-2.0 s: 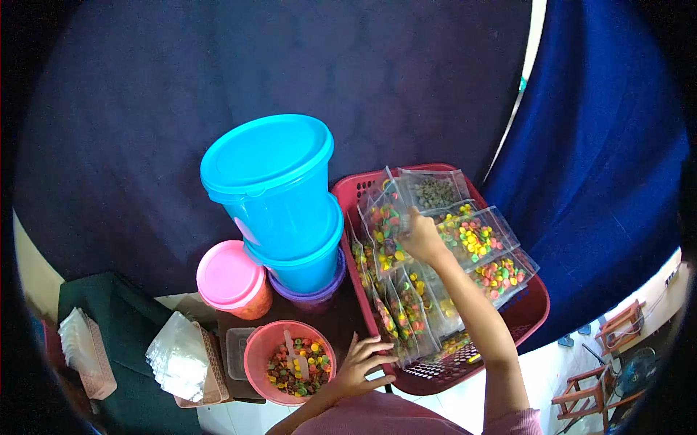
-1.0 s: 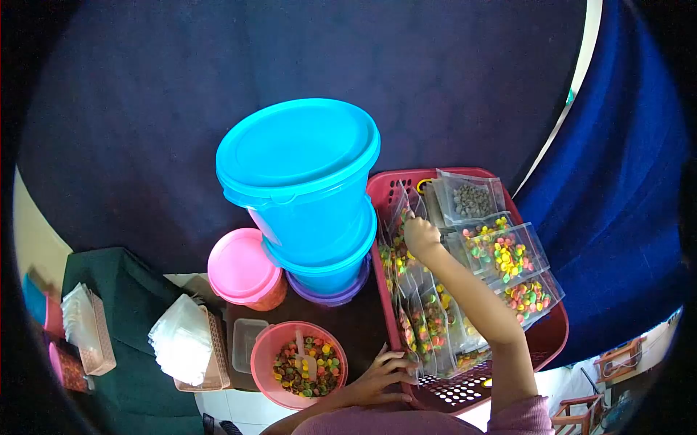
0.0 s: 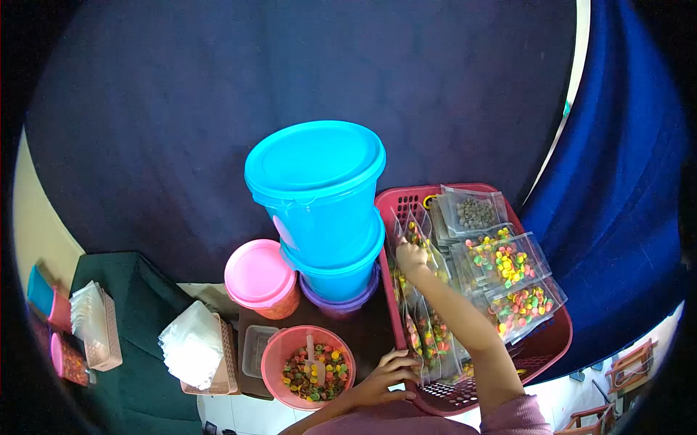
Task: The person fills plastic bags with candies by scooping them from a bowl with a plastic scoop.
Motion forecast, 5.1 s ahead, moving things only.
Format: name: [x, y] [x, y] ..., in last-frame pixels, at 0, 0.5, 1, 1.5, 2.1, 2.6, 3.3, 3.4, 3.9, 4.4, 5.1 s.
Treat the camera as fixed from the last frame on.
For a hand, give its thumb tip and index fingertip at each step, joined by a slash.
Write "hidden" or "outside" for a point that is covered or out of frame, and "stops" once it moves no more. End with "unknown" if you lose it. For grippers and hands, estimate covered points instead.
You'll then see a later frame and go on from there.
clear plastic bag packed with candies: [415, 235] [413, 238] [414, 257] [414, 257] hidden hidden hidden hidden hidden hidden hidden
left hand: [414, 397]/[420, 381] [414, 396]/[421, 378] [360, 418]/[382, 402] outside outside outside/[178, 431] [176, 382]/[173, 378] [176, 376]/[168, 367] [193, 378]/[180, 364] [177, 369]/[176, 370] [162, 366]/[162, 365]
right hand: [402, 249]/[405, 245] [405, 261]/[411, 247] outside/[364, 419] outside outside [209, 431]/[203, 417] [223, 395]/[221, 384] [228, 396]/[225, 384] [228, 393]/[226, 386] [217, 390]/[222, 384] [203, 383]/[209, 381]

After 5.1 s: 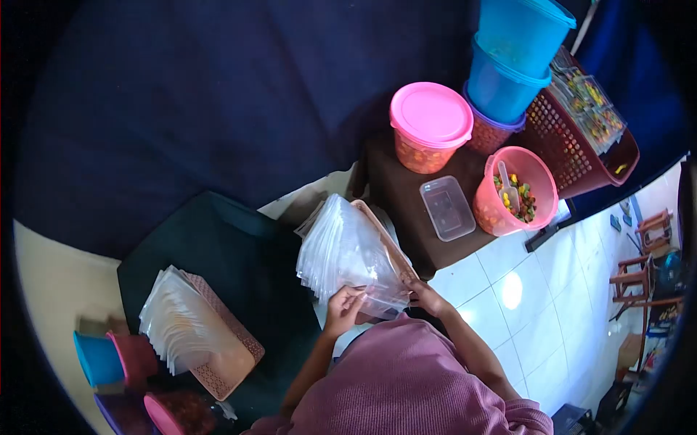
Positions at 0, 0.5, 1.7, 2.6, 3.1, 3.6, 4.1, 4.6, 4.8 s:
clear plastic zip bag: [372, 272] [420, 238] [550, 207] [467, 204] [489, 212] [492, 202] [484, 201] [488, 203] [502, 208]
left hand: [363, 298]/[363, 297] [374, 298]/[365, 295] [554, 255]/[555, 249] [513, 208]/[504, 217] [535, 203]/[525, 210] [524, 185]/[520, 196] [539, 189]/[539, 193] [569, 195]/[551, 165] [556, 222]/[532, 162]
right hand: [406, 286]/[402, 282] [458, 266]/[464, 238] [595, 234]/[595, 223] [546, 203]/[548, 203] [529, 197]/[517, 188] [532, 188]/[524, 176] [527, 195]/[519, 180] stops

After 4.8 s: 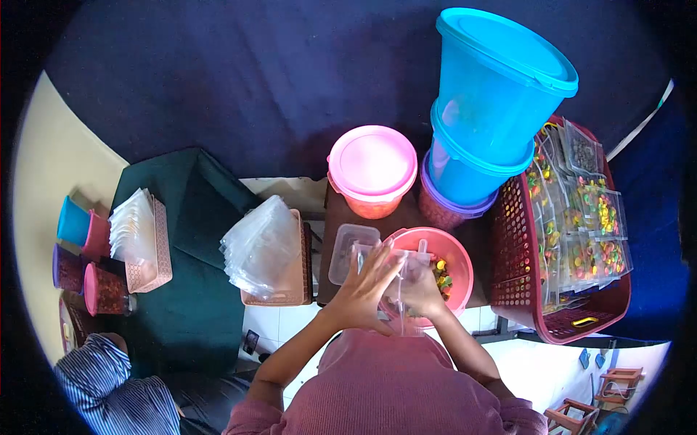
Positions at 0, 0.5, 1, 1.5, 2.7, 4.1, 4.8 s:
clear plastic zip bag: [390, 285] [380, 284] [375, 294] [370, 283] [378, 297] [334, 274] [346, 299]
translucent plastic scoop: [421, 253] [421, 253] [420, 267] [465, 272] [389, 300] [434, 255] [404, 260]
left hand: [397, 333]/[397, 255] [389, 317]/[383, 262] [380, 321]/[367, 264] [386, 313]/[370, 254] [420, 340]/[430, 284] [344, 306]/[322, 250] [363, 330]/[334, 274]
right hand: [389, 290]/[392, 269] [405, 294]/[406, 270] [416, 260]/[413, 252] [497, 268]/[509, 251] [425, 318]/[414, 302] [444, 265]/[444, 260] [416, 269]/[411, 252]

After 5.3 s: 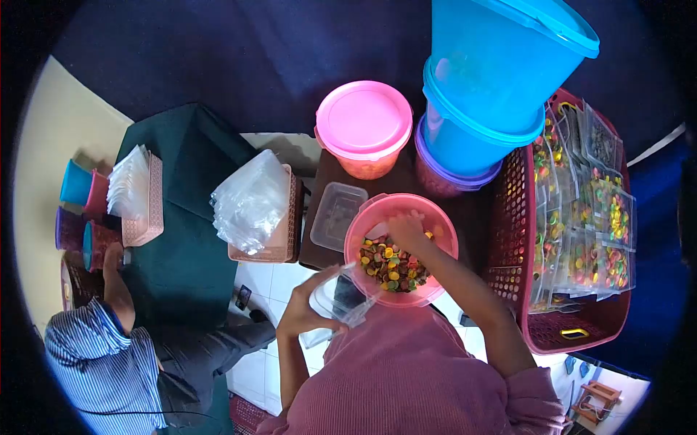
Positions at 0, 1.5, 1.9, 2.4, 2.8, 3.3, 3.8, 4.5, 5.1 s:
clear plastic zip bag: [338, 303] [334, 300] [337, 291] [318, 290] [331, 267] [337, 253] [334, 258] [320, 286] [304, 271]
translucent plastic scoop: [382, 228] [405, 258] [398, 270] [393, 267] [396, 251] [378, 266] [362, 263] [401, 239] [397, 228]
left hand: [348, 328]/[336, 268] [323, 331]/[349, 271] [335, 330]/[344, 266] [333, 326]/[307, 263] [349, 306]/[332, 241] [365, 299]/[357, 228] [363, 300]/[354, 234] [334, 320]/[306, 262] [312, 308]/[291, 249]
right hand: [390, 235]/[394, 226] [416, 265]/[412, 257] [415, 276]/[402, 274] [407, 259]/[390, 259] [417, 248]/[411, 249] [394, 275]/[400, 270] [386, 266]/[368, 253] [416, 245]/[407, 229] [405, 228]/[403, 220]

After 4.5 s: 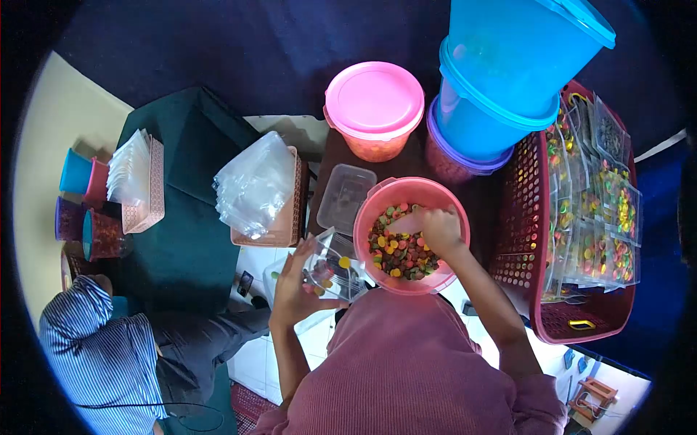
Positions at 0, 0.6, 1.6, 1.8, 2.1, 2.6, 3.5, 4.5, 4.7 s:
clear plastic zip bag: [330, 270] [313, 254] [330, 247] [327, 250] [328, 251] [332, 248] [338, 248] [326, 244] [327, 242]
translucent plastic scoop: [412, 223] [407, 211] [408, 209] [395, 204] [411, 201] [415, 206] [427, 197] [424, 224] [425, 219]
left hand: [344, 306]/[315, 245] [321, 294]/[299, 231] [336, 287]/[316, 220] [336, 288]/[314, 228] [339, 289]/[317, 228] [342, 284]/[318, 221] [350, 283]/[324, 222] [334, 279]/[320, 215] [332, 279]/[321, 212]
right hand: [427, 229]/[418, 213] [416, 211]/[413, 203] [382, 212]/[380, 208] [397, 214]/[394, 208] [408, 208]/[408, 203] [421, 209]/[412, 196] [423, 193]/[425, 191] [436, 230]/[419, 234] [436, 225]/[420, 226]

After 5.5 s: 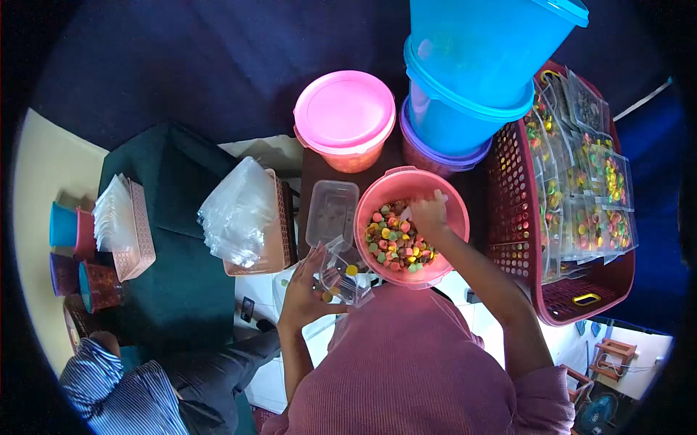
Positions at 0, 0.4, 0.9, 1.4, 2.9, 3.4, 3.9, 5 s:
clear plastic zip bag: [338, 277] [336, 280] [328, 271] [327, 271] [328, 271] [337, 267] [353, 265] [318, 258]
translucent plastic scoop: [413, 211] [420, 227] [416, 239] [406, 231] [400, 251] [408, 242] [398, 253] [399, 217]
left hand: [350, 309]/[322, 249] [350, 313]/[322, 251] [340, 309]/[319, 243] [339, 309]/[316, 243] [334, 313]/[321, 246] [354, 304]/[331, 240] [380, 301]/[356, 238] [332, 294]/[301, 231]
right hand: [416, 211]/[417, 209] [420, 237]/[419, 234] [429, 249]/[424, 248] [432, 233]/[417, 218] [418, 264]/[416, 257] [430, 247]/[425, 237] [425, 258]/[416, 248] [415, 227]/[409, 211]

